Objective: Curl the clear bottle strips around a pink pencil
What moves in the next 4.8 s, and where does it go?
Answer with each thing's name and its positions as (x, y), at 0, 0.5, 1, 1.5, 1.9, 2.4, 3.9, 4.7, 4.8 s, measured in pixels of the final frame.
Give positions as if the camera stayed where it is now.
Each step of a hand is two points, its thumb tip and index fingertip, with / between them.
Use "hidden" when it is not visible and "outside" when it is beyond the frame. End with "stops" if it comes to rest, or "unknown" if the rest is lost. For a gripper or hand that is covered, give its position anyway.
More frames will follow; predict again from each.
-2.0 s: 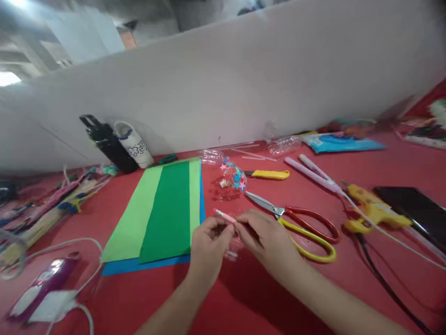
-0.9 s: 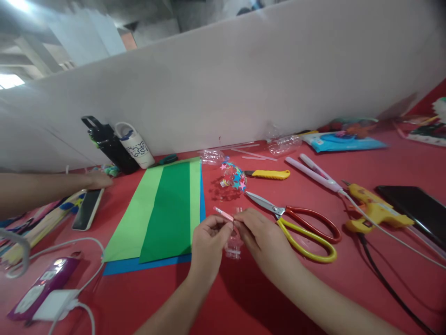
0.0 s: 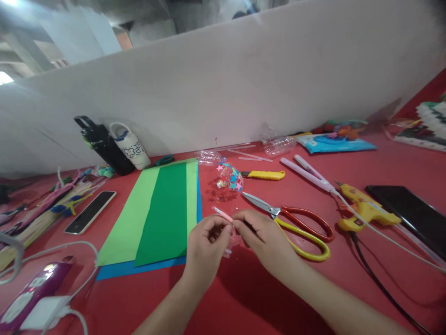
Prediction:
clear plastic bottle cut into strips: (231, 240) (230, 240) (225, 219) (223, 220) (223, 219) (224, 219) (225, 216) stops
right hand: (236, 221)/(233, 232) (237, 222)/(236, 232) (236, 222)/(241, 238) (235, 224)/(241, 242) (235, 224)/(234, 230) (232, 228)/(239, 233) (235, 223)/(237, 239) stops

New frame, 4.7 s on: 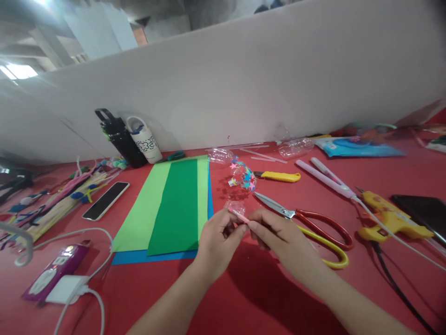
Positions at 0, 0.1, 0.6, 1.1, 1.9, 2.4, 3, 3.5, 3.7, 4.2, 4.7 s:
pink pencil: (246, 221) (246, 220) (245, 226) (245, 227) (247, 219) (248, 220) (246, 219) (265, 197) (284, 196) (273, 197) (272, 243)
clear plastic bottle cut into strips: (237, 212) (237, 213) (238, 219) (238, 219) (244, 234) (243, 233) (242, 231) (247, 219) (248, 217) (248, 223) (246, 217)
left hand: (243, 224)/(244, 228) (243, 224)/(245, 228) (247, 229)/(242, 230) (246, 228)/(243, 229) (248, 229)/(240, 215) (250, 228)/(239, 211) (246, 229)/(242, 214) (239, 222)/(237, 224) (240, 222)/(239, 224) (248, 235)/(251, 239) (239, 223)/(240, 222)
right hand: (248, 221)/(254, 236) (250, 220)/(253, 236) (251, 228)/(257, 247) (248, 230)/(259, 250) (249, 218)/(259, 242) (248, 221)/(264, 241) (249, 222)/(251, 229) (272, 206)/(265, 203) (272, 206)/(267, 203) (267, 207)/(269, 213) (270, 226)/(262, 235)

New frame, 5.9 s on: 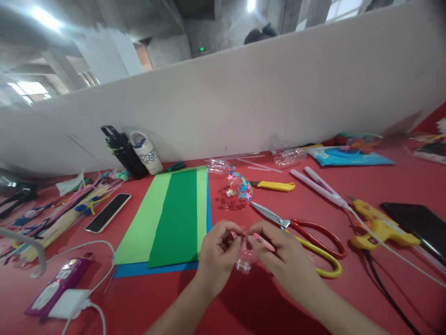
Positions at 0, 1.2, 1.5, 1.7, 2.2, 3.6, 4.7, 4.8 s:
pink pencil: (266, 244) (266, 228) (264, 230) (259, 219) (245, 221) (243, 232) (238, 231) (238, 231)
clear plastic bottle cut into strips: (246, 255) (252, 250) (246, 253) (244, 247) (243, 233) (240, 232) (238, 227) (237, 226)
left hand: (239, 239)/(241, 237) (257, 229)/(250, 231) (255, 229)/(250, 234) (248, 230)/(245, 233) (244, 231)/(241, 236) (250, 239)/(244, 237) (243, 233)/(238, 235) (243, 233)/(238, 236)
right hand: (254, 243)/(249, 247) (256, 227)/(255, 234) (253, 227)/(253, 236) (253, 229)/(251, 224) (254, 227)/(247, 230) (252, 236)/(249, 244) (251, 237)/(243, 240) (251, 238)/(243, 239)

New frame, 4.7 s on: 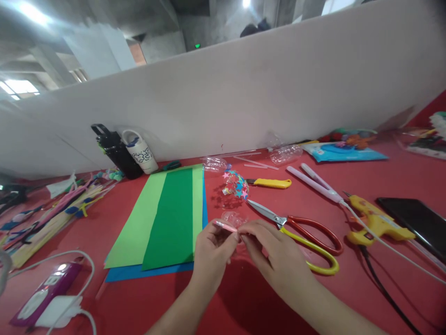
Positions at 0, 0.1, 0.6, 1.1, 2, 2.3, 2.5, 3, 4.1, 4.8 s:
pink pencil: (233, 230) (233, 230) (233, 230) (237, 231) (241, 232) stops
left hand: (239, 232)/(233, 234) (239, 232)/(233, 235) (239, 231)/(234, 234) (238, 233)/(236, 235) (242, 237)/(241, 240) (241, 239)/(242, 242) (241, 237)/(240, 241) (239, 238)/(239, 243) (240, 239)/(244, 244) (241, 237)/(239, 241)
right hand: (247, 236)/(238, 239) (247, 237)/(238, 238) (248, 239)/(236, 239) (246, 234)/(242, 235) (244, 234)/(248, 238) (244, 234)/(246, 239) (244, 233)/(245, 238) (242, 236)/(248, 241) (242, 232)/(245, 238) (243, 232)/(247, 242)

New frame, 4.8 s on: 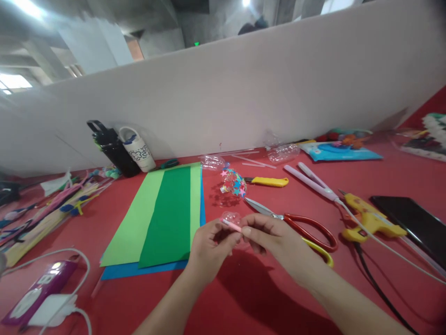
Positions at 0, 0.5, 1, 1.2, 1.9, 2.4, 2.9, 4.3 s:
clear plastic bottle cut into strips: (233, 224) (233, 223) (235, 224) (234, 224) (238, 225) (237, 224) (237, 224) (240, 231)
right hand: (240, 229)/(245, 238) (242, 230)/(244, 239) (243, 229)/(248, 241) (243, 230)/(244, 243) (242, 233)/(247, 243) (246, 234)/(249, 250) (247, 235)/(244, 248) (243, 231)/(241, 235)

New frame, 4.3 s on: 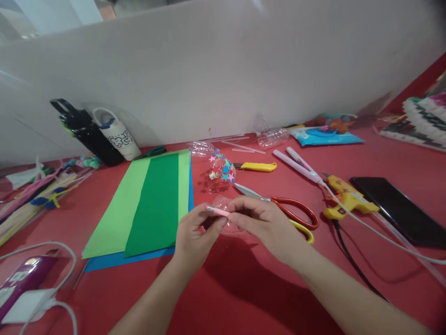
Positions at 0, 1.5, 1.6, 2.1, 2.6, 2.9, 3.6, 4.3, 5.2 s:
clear plastic bottle cut into strips: (226, 215) (232, 220) (228, 217) (233, 223) (233, 232) stops

